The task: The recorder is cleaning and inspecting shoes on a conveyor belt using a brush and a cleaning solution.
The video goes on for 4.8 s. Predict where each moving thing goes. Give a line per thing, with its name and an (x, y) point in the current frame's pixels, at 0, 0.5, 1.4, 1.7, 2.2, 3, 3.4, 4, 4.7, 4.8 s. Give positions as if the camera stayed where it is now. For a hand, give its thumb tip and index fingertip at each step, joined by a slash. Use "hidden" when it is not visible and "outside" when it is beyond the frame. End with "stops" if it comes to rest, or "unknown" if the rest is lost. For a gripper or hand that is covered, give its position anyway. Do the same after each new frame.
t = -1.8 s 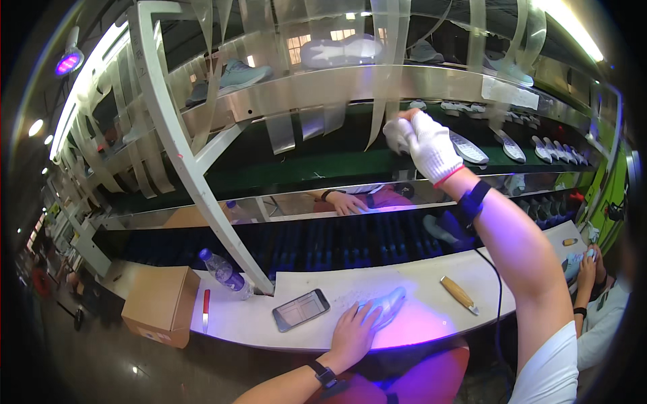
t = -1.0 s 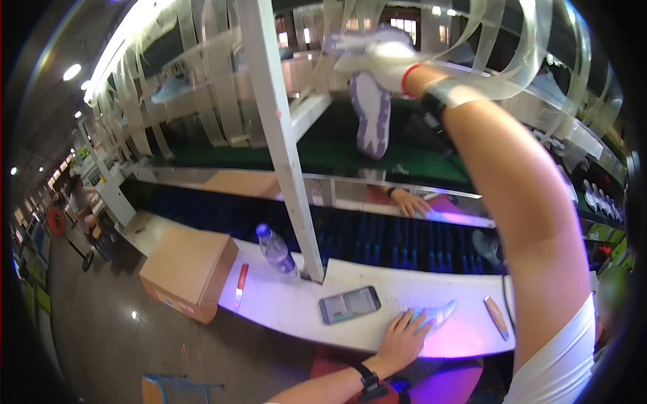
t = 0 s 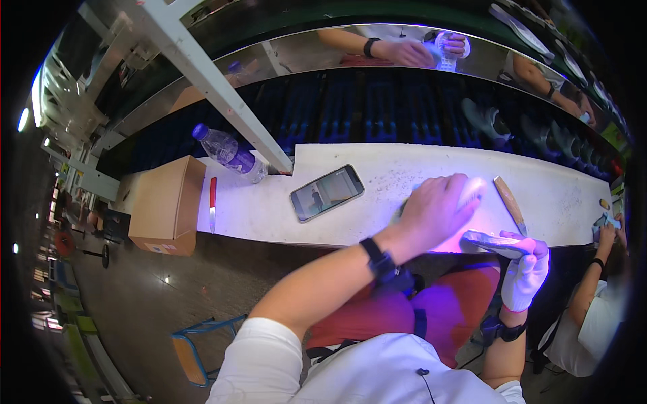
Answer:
mint green sneaker upper: (453, 200) (455, 223) (449, 246) (449, 250) (421, 237) (382, 248) (395, 251) (459, 252) stops
white and grey shoe sole: (497, 244) (462, 257) (451, 283) (454, 286) (424, 271) (390, 275) (400, 279) (457, 284) stops
left hand: (472, 204)/(461, 184) (442, 249)/(447, 239) (445, 296)/(428, 276) (445, 295)/(431, 273) (401, 263)/(408, 250) (385, 279)/(372, 231) (386, 282)/(383, 228) (440, 281)/(439, 259) (462, 288)/(450, 275) (461, 291)/(449, 274)
right hand: (531, 260)/(522, 245) (470, 265)/(478, 254) (444, 295)/(471, 276) (440, 295)/(471, 279) (416, 276)/(440, 257) (391, 277)/(410, 260) (400, 272)/(422, 256) (454, 318)/(479, 261) (450, 312)/(473, 261) (448, 315)/(473, 265)

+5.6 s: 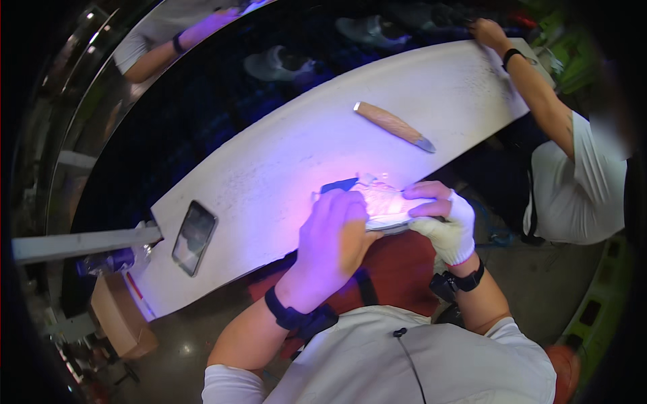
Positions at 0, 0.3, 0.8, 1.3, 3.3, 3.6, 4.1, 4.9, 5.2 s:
mint green sneaker upper: (372, 202) (366, 196) (298, 230) (263, 223) hidden hidden hidden hidden hidden
white and grey shoe sole: (387, 225) (380, 207) (327, 214) (282, 206) hidden hidden hidden hidden hidden
mint green sneaker upper: (280, 66) (280, 66) (280, 66) (280, 66) (280, 66) (280, 66) (228, 91) (285, 204) (278, 201)
white and grey shoe sole: hidden hidden hidden hidden outside outside (123, 5) (151, 46) (396, 182)
left hand: (376, 234)/(365, 213) (348, 228)/(336, 192) (331, 256)/(285, 196) (301, 243)/(264, 206) (311, 310)/(286, 281) (277, 224)/(259, 194) (261, 77)/(243, 95) (292, 232)/(273, 201) (334, 187)/(314, 172)
right hand: (409, 226)/(415, 207) (425, 176)/(421, 166) (308, 247)/(285, 188) (258, 171)/(253, 180) unknown

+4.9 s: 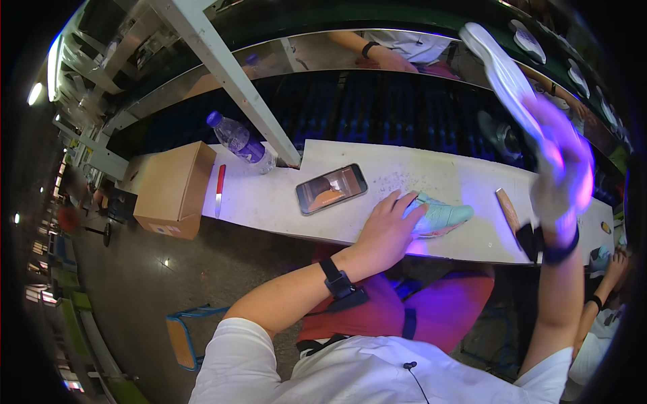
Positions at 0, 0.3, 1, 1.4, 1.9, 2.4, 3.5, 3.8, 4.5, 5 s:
mint green sneaker upper: (435, 216) (423, 211) (455, 237) (450, 249) (441, 263) (428, 249) (391, 251) (441, 267) (458, 253) (483, 259)
white and grey shoe sole: (505, 83) (512, 246) (465, 273) (451, 285) (439, 299) (418, 286) (396, 277) (437, 294) (455, 294) (486, 282)
left hand: (414, 240)/(421, 209) (464, 229)/(457, 211) (450, 264)/(449, 253) (442, 297)/(429, 273) (428, 310)/(419, 289) (402, 270)/(398, 249) (379, 280)/(373, 227) (400, 285)/(424, 258) (450, 297)/(441, 279) (464, 280)/(472, 261)
right hand: (540, 132)/(531, 115) (547, 237)/(542, 235) (474, 288)/(483, 271) (451, 292)/(468, 280) (432, 311)/(456, 295) (412, 288)/(431, 272) (387, 277)/(408, 268) (418, 308)/(459, 267) (438, 318)/(466, 272) (492, 293)/(496, 272)

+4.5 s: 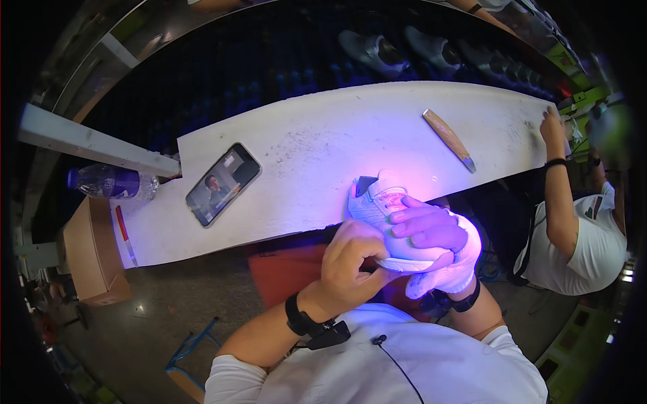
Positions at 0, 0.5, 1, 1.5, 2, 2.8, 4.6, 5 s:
mint green sneaker upper: (392, 214) (424, 201) (398, 192) (379, 196) (365, 165) (397, 221) hidden hidden
white and grey shoe sole: (406, 265) (437, 226) (419, 200) (413, 182) (388, 159) (398, 267) hidden hidden
mint green sneaker upper: (373, 54) (373, 54) (373, 54) (373, 54) (373, 54) (373, 54) (373, 54) (331, 58)
left hand: (402, 263)/(382, 252) (411, 231)/(412, 211) (382, 219)/(392, 171) (389, 234)/(365, 170) (373, 193)/(349, 144) (385, 296)/(406, 205) (344, 80)/(319, 60) (328, 59)/(316, 63)
right hand: (397, 299)/(410, 241) (450, 236)/(445, 209) (468, 187)/(444, 183) (400, 189)/(389, 169) (384, 124)/(369, 132) (397, 259)/(423, 186) outside outside

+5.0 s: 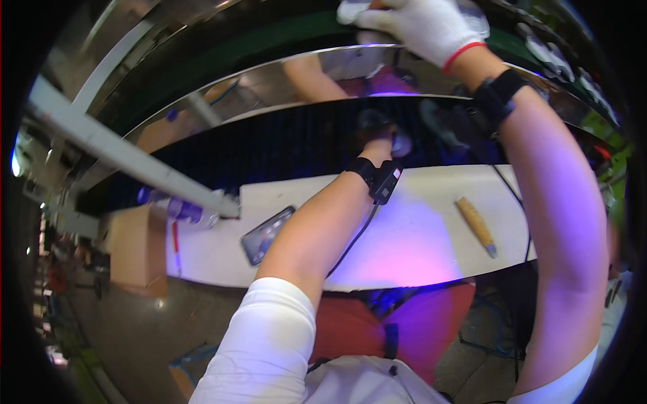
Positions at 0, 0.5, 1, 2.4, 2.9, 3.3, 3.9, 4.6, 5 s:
mint green sneaker upper: (384, 133) (370, 248) (402, 239) (399, 297) (380, 292) (359, 291) (338, 287) (412, 292) (412, 285)
white and grey shoe sole: (356, 12) (353, 36) (463, 284) (396, 325) (360, 325) (346, 325) (345, 312) (415, 324) (421, 325)
left hand: (382, 132)/(372, 134) (359, 243)/(355, 223) (416, 247)/(403, 227) (384, 340)/(364, 322) (331, 315)/(348, 299) (348, 342)/(343, 310) (336, 318)/(316, 267) (396, 325)/(399, 297) (415, 329)/(402, 319)
right hand: (358, 19)/(384, 22) (402, 60)/(400, 29) (499, 285)/(493, 275) (394, 330)/(419, 315) (373, 318)/(391, 310) (368, 310)/(379, 300) (346, 307)/(360, 301) (405, 353)/(425, 309) (408, 342)/(430, 299)

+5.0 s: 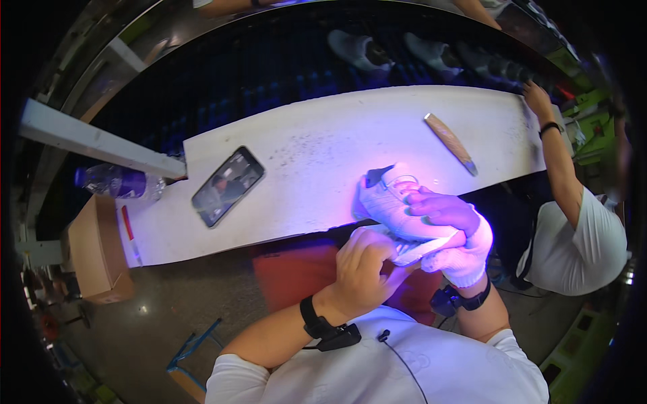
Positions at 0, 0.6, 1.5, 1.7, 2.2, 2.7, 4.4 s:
mint green sneaker upper: (401, 205) (431, 203) (393, 187) (356, 178) (396, 158) (444, 213) hidden
white and grey shoe sole: (420, 250) (443, 230) (431, 180) (410, 166) (418, 157) (455, 217) hidden
left hand: (410, 259)/(396, 248) (418, 238)/(412, 215) (404, 225)/(394, 154) (376, 221)/(357, 165) (399, 189)/(370, 141) (432, 238)/(428, 194) (344, 282)/(325, 244)
right hand: (411, 273)/(426, 217) (456, 243)/(465, 216) (393, 200)/(406, 138) (437, 123)/(416, 127) (419, 125)/(401, 132) (465, 234)/(440, 181) unknown

